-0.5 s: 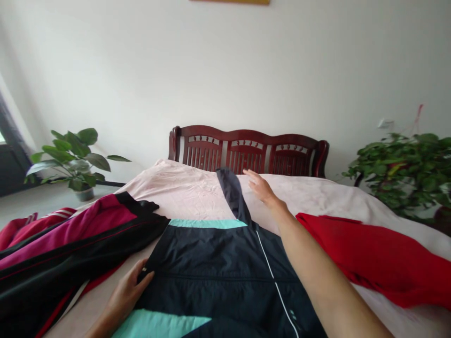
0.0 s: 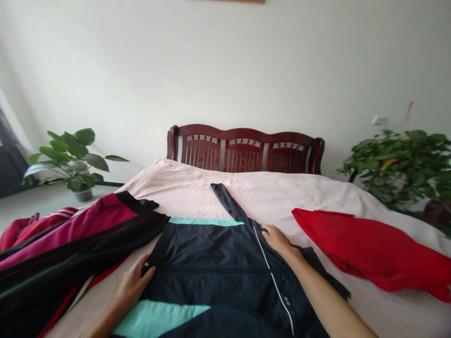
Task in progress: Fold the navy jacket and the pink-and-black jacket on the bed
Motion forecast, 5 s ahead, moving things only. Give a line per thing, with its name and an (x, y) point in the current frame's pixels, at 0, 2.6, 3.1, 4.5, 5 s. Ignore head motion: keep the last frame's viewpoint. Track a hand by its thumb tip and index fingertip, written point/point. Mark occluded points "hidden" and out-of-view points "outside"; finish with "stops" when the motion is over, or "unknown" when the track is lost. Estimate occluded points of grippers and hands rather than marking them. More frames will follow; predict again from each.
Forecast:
navy jacket with mint panels: (222, 277) (234, 276) (228, 272) (219, 315) (225, 296)
left hand: (156, 265)/(155, 256) (233, 213)/(237, 204) (176, 225)/(171, 221) (109, 337)/(112, 311) unknown
right hand: (264, 231)/(260, 227) (284, 193)/(279, 181) (254, 231)/(255, 222) (313, 330)/(300, 300) unknown

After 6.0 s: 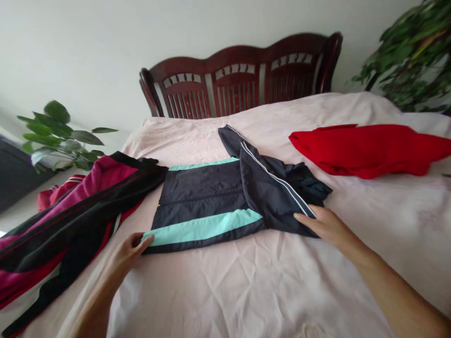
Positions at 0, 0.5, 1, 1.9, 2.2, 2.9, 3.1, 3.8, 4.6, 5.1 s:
left hand: (155, 233)/(151, 234) (143, 228)/(141, 229) (151, 228)/(151, 228) (150, 228)/(143, 222) (202, 240)/(206, 221) (194, 236)/(195, 218) (189, 225)/(191, 212) (174, 224)/(182, 205) (171, 211)/(170, 206) (153, 221)/(144, 228)
right hand: (294, 212)/(296, 214) (306, 207)/(303, 213) (304, 212)/(306, 211) (305, 200)/(303, 193) (274, 206)/(272, 193) (269, 165)/(267, 165) (246, 169)/(242, 167) (251, 219)/(239, 209) (303, 207)/(287, 199) (300, 207)/(290, 202)

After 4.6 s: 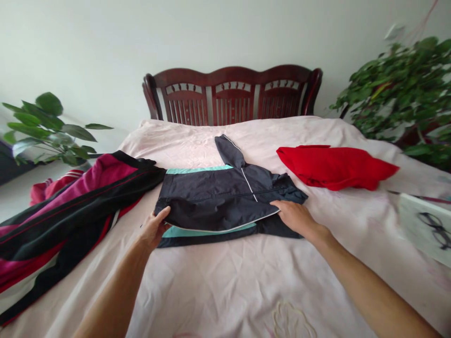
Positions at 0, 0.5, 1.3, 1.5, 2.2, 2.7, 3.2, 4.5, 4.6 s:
left hand: (172, 208)/(171, 204) (155, 216)/(145, 223) (152, 228)/(145, 216) (154, 227)/(147, 214) (180, 226)/(181, 213) (182, 233)/(183, 217) (150, 239)/(153, 224) (174, 213)/(173, 202) (186, 215)/(183, 202)
right hand: (283, 210)/(271, 203) (282, 211)/(274, 206) (285, 209)/(275, 210) (274, 213)/(273, 211) (264, 218)/(262, 202) (249, 208)/(251, 194) (223, 216)/(224, 202) (219, 212)/(221, 200) (220, 212)/(222, 198)

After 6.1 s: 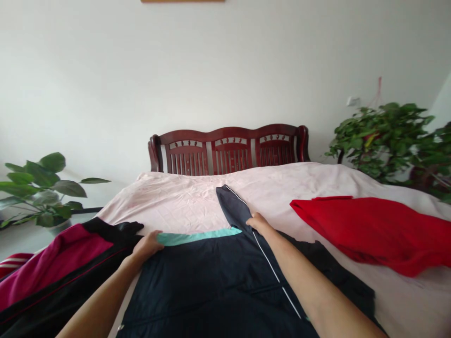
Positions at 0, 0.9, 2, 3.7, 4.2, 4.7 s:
navy jacket with mint panels: (233, 286) (238, 326) (246, 326) (241, 337) outside (242, 331)
left hand: (161, 245)/(164, 234) (209, 316)/(215, 287) (206, 251)/(211, 247) (85, 261)/(98, 275) (105, 252)/(100, 258) unknown
right hand: (245, 223)/(245, 218) (262, 233)/(264, 235) (282, 274)/(252, 260) (287, 264)/(267, 257) (279, 248)/(268, 242) (278, 250)/(281, 255)

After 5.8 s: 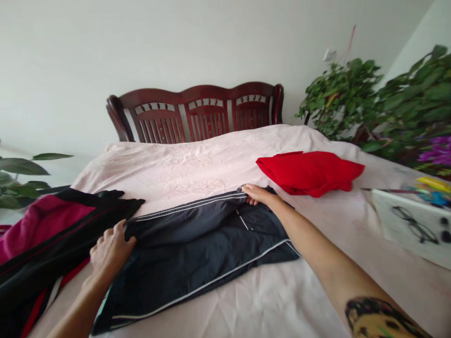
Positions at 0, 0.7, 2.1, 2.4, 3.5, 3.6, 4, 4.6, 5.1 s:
navy jacket with mint panels: (204, 252) (209, 246) (212, 244) (213, 241) (209, 243) (210, 242) (217, 240) stops
left hand: (135, 231)/(127, 222) (166, 238)/(165, 223) (164, 236)/(158, 223) (160, 239)/(155, 225) (149, 256)/(146, 239) unknown

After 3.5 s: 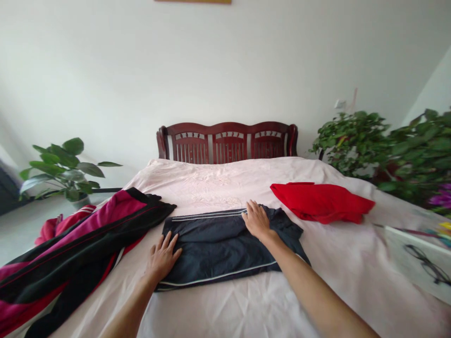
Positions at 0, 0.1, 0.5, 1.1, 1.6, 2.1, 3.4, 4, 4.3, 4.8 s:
right hand: (244, 213)/(247, 203) (241, 209)/(245, 198) (255, 218)/(260, 210) (238, 229)/(240, 216) (237, 242)/(238, 230) (239, 241)/(240, 230) (240, 241)/(240, 231) (245, 237)/(247, 228) (245, 237)/(249, 231) (248, 240)/(248, 242)

